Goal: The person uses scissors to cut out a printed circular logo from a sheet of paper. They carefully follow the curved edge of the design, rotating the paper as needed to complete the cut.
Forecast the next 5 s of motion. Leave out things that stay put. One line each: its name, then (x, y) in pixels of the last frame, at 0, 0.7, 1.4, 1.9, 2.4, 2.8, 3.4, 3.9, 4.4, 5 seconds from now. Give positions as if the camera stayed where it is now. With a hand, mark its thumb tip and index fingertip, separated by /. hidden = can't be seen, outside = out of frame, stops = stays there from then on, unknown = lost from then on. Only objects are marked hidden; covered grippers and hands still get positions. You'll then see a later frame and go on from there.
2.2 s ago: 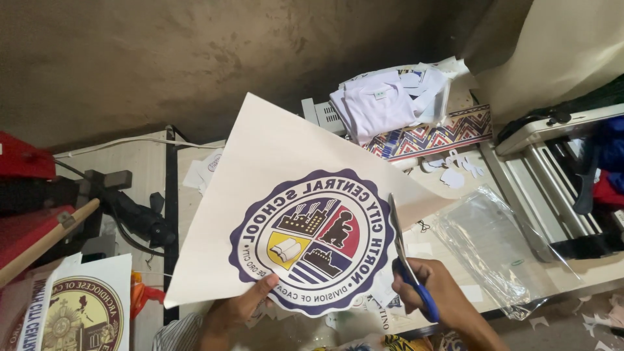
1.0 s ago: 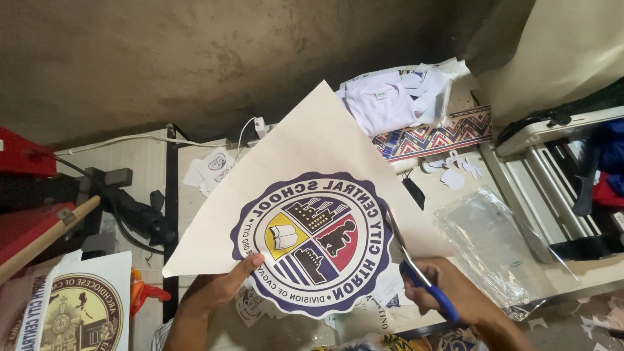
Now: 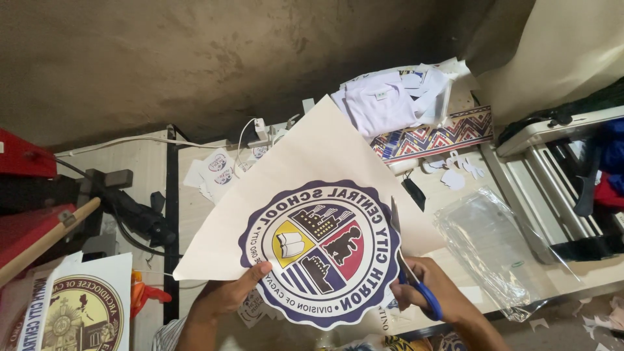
paper sheet with round school logo: (318, 244) (327, 246) (315, 249) (314, 246) (311, 250) (318, 253) (327, 252) (319, 251) (312, 221) (320, 220)
blue-handled scissors: (405, 265) (407, 266) (409, 267) (413, 263) (425, 270) (410, 266) (414, 282) (412, 266) (398, 261) (398, 274)
left hand: (267, 263)/(272, 250) (279, 272)/(285, 261) (259, 260)/(258, 237) (255, 256)/(261, 232) (252, 258)/(257, 233) (261, 263)/(271, 244) (273, 267)/(283, 254) (260, 262)/(273, 246) (225, 253)/(266, 236) (307, 271)/(311, 249)
right hand: (393, 290)/(391, 286) (382, 284)/(381, 277) (403, 296)/(407, 292) (413, 294)/(418, 291) (430, 301)/(437, 296) (408, 303)/(409, 295) (382, 291)/(381, 280) (404, 289)/(405, 291) (384, 286)/(391, 292) (380, 283)/(387, 284)

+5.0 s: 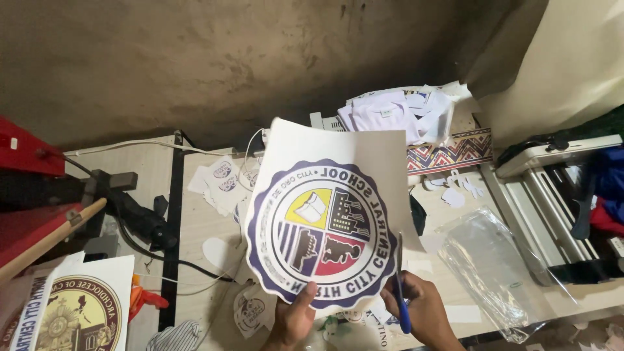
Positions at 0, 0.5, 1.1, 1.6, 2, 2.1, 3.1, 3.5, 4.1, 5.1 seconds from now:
paper sheet with round school logo: (326, 227) (329, 227) (325, 225) (321, 220) (332, 231) (331, 229) (335, 241) (329, 231) (336, 245) (334, 243)
blue-handled scissors: (400, 285) (399, 274) (403, 277) (410, 279) (409, 283) (409, 282) (411, 289) (407, 285) (416, 286) (417, 278)
left hand: (311, 276)/(315, 255) (319, 277)/(331, 287) (309, 276)/(319, 286) (297, 272)/(306, 278) (306, 280)/(314, 284) (307, 280)/(315, 285) (322, 290)/(326, 281) (314, 282)/(322, 280) (326, 298)/(326, 285) (322, 292)/(327, 282)
right hand: (382, 293)/(388, 294) (380, 293)/(381, 289) (390, 300)/(392, 299) (404, 308)/(411, 308) (397, 310)/(400, 305) (397, 310)/(399, 304) (387, 303)/(384, 301) (400, 318)/(383, 302) (394, 304)/(384, 292) (399, 298)/(399, 300)

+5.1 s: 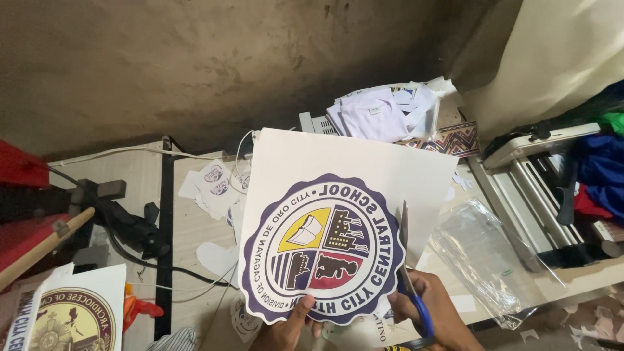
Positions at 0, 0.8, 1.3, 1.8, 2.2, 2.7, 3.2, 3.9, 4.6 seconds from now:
paper sheet with round school logo: (323, 244) (314, 241) (309, 247) (300, 244) (303, 244) (301, 241) (307, 247) (301, 249) (307, 254)
blue-handled scissors: (407, 274) (420, 280) (399, 277) (378, 265) (377, 269) (385, 269) (389, 274) (398, 272) (389, 270)
left hand: (312, 294)/(317, 284) (286, 288)/(295, 280) (284, 291)/(293, 289) (279, 293)/(289, 291) (287, 293)/(297, 298) (270, 285)/(280, 277) (268, 285)/(272, 272) (260, 281)/(271, 274) (269, 285)/(277, 273)
right hand: (389, 295)/(389, 298) (421, 311)/(434, 311) (392, 305)/(398, 306) (369, 287)/(373, 292) (358, 284)/(364, 293) (375, 291)/(385, 297) (379, 298)/(387, 302) (405, 303)/(409, 299) (383, 298)/(387, 298)

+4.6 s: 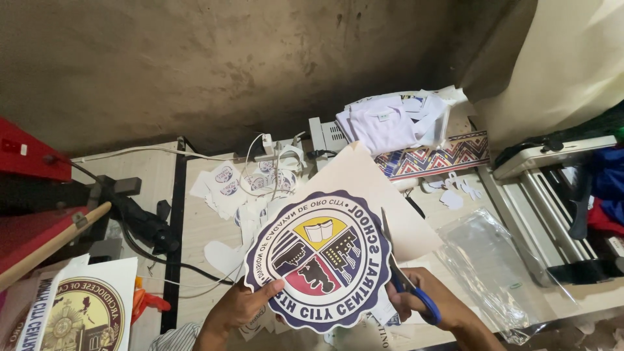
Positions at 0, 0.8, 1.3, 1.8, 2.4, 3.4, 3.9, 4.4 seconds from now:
paper sheet with round school logo: (319, 253) (319, 252) (311, 253) (305, 228) (308, 218) (317, 233) (322, 239) (323, 239)
left hand: (281, 280)/(288, 269) (281, 281)/(290, 270) (267, 275)/(278, 261) (238, 266)/(273, 233) (294, 261)/(298, 238) (308, 276)/(317, 278) (320, 282)/(330, 283) (319, 282)/(326, 280)
right hand: (392, 299)/(397, 300) (385, 290)/(392, 301) (409, 298)/(419, 305) (398, 301)/(404, 306) (384, 293)/(390, 296) (379, 298)/(382, 301) (373, 292)/(376, 303) (372, 289)/(376, 299)

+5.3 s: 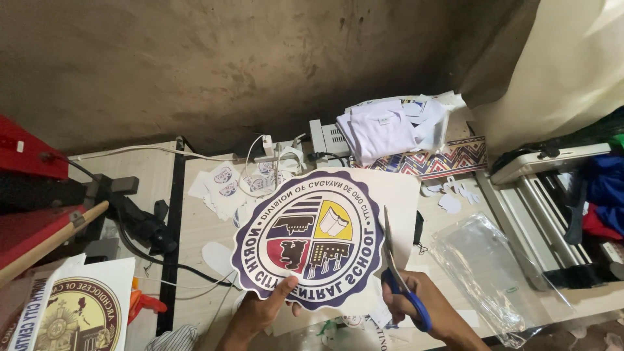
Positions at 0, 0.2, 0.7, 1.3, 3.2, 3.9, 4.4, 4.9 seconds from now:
paper sheet with round school logo: (313, 239) (311, 238) (317, 245) (324, 245) hidden (316, 253) (315, 250) (323, 254)
blue-handled scissors: (395, 272) (400, 273) (398, 275) (397, 279) (383, 271) (406, 276) (407, 278) (409, 282)
left hand: (297, 279)/(301, 283) (293, 276)/(297, 279) (297, 280)/(302, 283) (312, 287)/(317, 286) unknown
right hand: (387, 298)/(390, 299) (395, 299)/(402, 302) (387, 300)/(391, 302) (376, 291)/(379, 300) (382, 295)/(379, 295) (403, 303)/(404, 302) (409, 307)/(415, 307) (401, 307)/(407, 306)

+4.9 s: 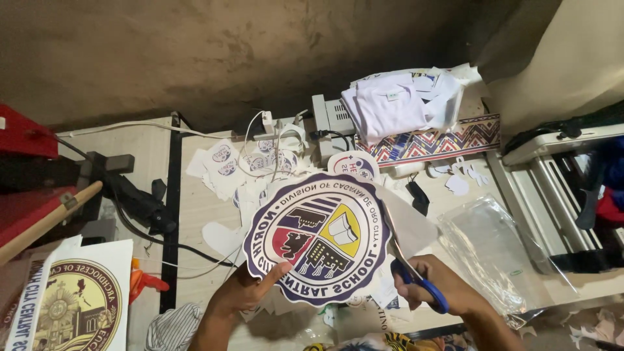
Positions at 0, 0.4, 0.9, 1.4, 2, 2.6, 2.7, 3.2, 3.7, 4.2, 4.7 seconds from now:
paper sheet with round school logo: (319, 236) (317, 233) (321, 231) (337, 236) (323, 237) (315, 236) (315, 237) (312, 237) (315, 206) (319, 209) (322, 217)
left hand: (286, 266)/(288, 252) (286, 266)/(289, 257) (293, 264)/(296, 252) (312, 271)/(311, 261) (296, 271)/(300, 260) (282, 262)/(285, 245) (282, 261)/(283, 245) (278, 258)/(285, 242) (252, 260)/(282, 221) (297, 245)/(301, 231) (296, 252)/(302, 246)
right hand: (398, 290)/(404, 289) (400, 288)/(401, 287) (398, 287)/(400, 289) (385, 280)/(385, 283) (397, 278)/(403, 287) (412, 286)/(418, 289) (412, 287)/(414, 288) (416, 285)/(418, 282) (400, 281)/(407, 284) (393, 280)/(400, 282) (392, 280)/(396, 280)

